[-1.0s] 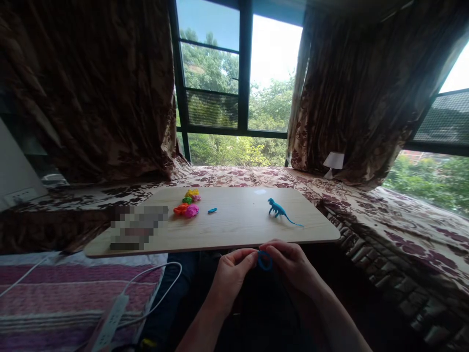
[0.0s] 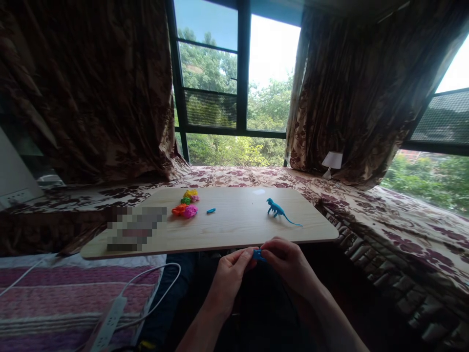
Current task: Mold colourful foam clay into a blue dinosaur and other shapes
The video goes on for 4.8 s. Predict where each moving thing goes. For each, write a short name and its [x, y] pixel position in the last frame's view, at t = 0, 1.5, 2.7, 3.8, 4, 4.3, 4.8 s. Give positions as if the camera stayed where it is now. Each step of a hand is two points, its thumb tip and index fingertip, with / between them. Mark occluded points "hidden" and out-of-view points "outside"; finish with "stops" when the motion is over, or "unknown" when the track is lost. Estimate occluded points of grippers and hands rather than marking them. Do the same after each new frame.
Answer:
blue clay loop: [258, 255] [260, 244] [259, 246] [259, 252] [258, 253] [260, 256] [259, 257]

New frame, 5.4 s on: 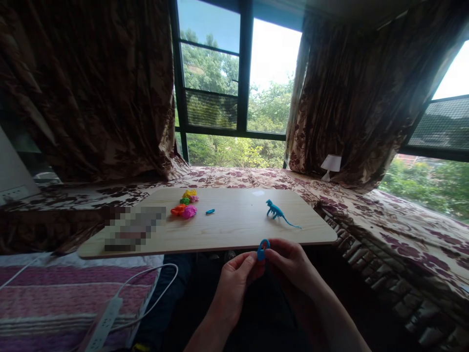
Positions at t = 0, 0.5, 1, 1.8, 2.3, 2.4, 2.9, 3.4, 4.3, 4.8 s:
blue clay loop: [263, 249] [263, 250] [263, 251] [263, 252] [261, 250] [261, 250] [261, 250] [260, 249] [261, 251] [263, 259]
right hand: [267, 249]/[262, 243] [265, 253]/[259, 254] [271, 245]/[265, 249] [272, 243]/[266, 249] [269, 246]/[265, 248] [269, 247]/[263, 248] [268, 248]/[263, 249] [268, 248]/[264, 248] [274, 240]/[265, 252] [270, 246]/[266, 261]

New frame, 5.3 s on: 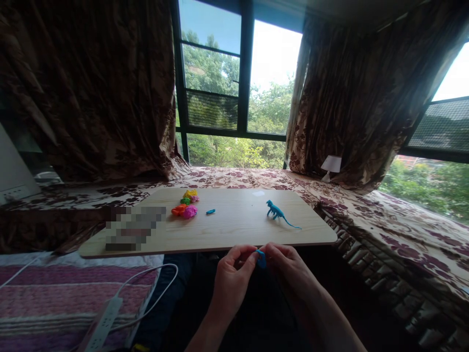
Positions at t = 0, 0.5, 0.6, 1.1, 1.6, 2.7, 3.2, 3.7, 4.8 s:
blue clay loop: [262, 258] [259, 254] [258, 255] [259, 256] [260, 257] hidden [252, 249] [235, 223] [208, 209]
left hand: [258, 255]/[259, 251] [257, 254]/[258, 250] [255, 254]/[257, 249] [258, 255]/[263, 255] [257, 255]/[261, 252] [258, 257]/[261, 252] [249, 245]/[249, 244] [232, 217]/[236, 225] [206, 208]/[208, 209]
right hand: [269, 246]/[262, 260] [262, 259]/[262, 249] [262, 261]/[261, 254] [263, 259]/[259, 260] [265, 259]/[263, 255] [264, 255]/[261, 260] [257, 245]/[250, 249] [238, 221]/[235, 225] [212, 211]/[207, 203]

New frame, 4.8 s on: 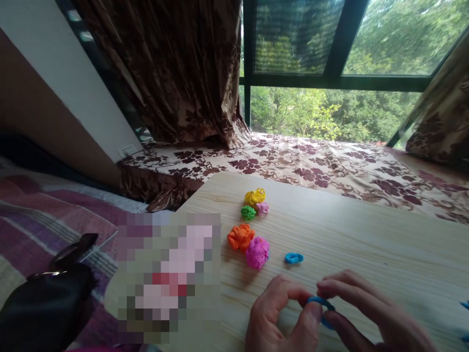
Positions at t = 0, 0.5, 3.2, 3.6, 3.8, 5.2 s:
blue clay loop: [322, 310] [329, 311] [334, 302] [332, 301] [332, 301] [338, 305]
left hand: [316, 303]/[321, 310] [317, 301]/[321, 310] [340, 322]/[317, 303] [340, 318]/[316, 300] [338, 317]/[316, 300] unknown
right hand: [329, 315]/[320, 292] [333, 314]/[323, 297] [352, 298]/[338, 305] [351, 324]/[340, 318] [347, 314]/[342, 320] [354, 299]/[348, 302]

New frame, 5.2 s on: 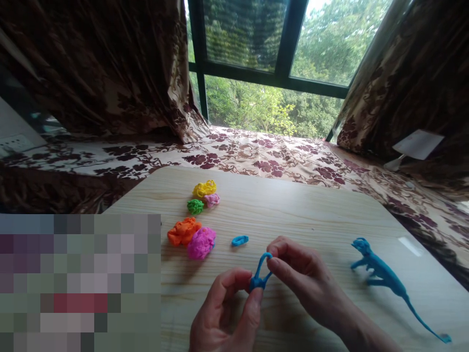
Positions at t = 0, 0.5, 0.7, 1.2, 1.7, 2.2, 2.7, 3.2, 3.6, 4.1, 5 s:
blue clay loop: [261, 272] [262, 272] [263, 272] [261, 273] [265, 283] [265, 285] [259, 275] [332, 240] [356, 221] [318, 209] [316, 207]
blue clay dinosaur: [381, 271] [381, 271] [381, 271] [381, 271] [381, 271] [381, 271] [381, 271] [381, 271] [379, 244] [339, 224] [344, 222]
right hand: [272, 262]/[270, 267] [274, 258]/[272, 266] [273, 258]/[267, 267] [273, 267]/[261, 247] [267, 279]/[263, 282] [267, 278]/[261, 279] [269, 269]/[262, 281] [401, 269]/[397, 237] [384, 254]/[373, 236] [347, 230]/[336, 219] [354, 221]/[338, 208]

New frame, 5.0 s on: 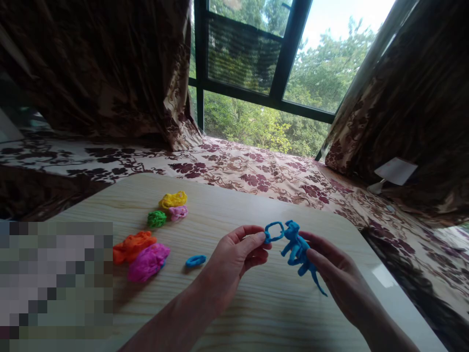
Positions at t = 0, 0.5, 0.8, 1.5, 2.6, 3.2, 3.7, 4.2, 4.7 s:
blue clay loop: [273, 232] [277, 239] [273, 235] [274, 249] [271, 252] [271, 247] [269, 247] [268, 249] [271, 246]
blue clay dinosaur: [300, 249] [307, 248] [297, 263] [295, 269] [293, 271] [292, 264] [289, 266] [288, 266] [287, 262]
left hand: [264, 234]/[266, 232] [268, 239]/[271, 238] [272, 240]/[269, 238] [272, 251]/[284, 242] [276, 257]/[287, 248] [267, 256]/[279, 245] [266, 255]/[276, 243] [268, 251]/[274, 247] [272, 251]/[276, 244]
right hand: [310, 249]/[299, 233] [315, 248]/[305, 233] [305, 259]/[292, 248] [298, 261]/[286, 255] [297, 262]/[282, 254] [301, 259]/[286, 251] [297, 266]/[282, 252] [294, 262]/[279, 254] [293, 261]/[280, 249]

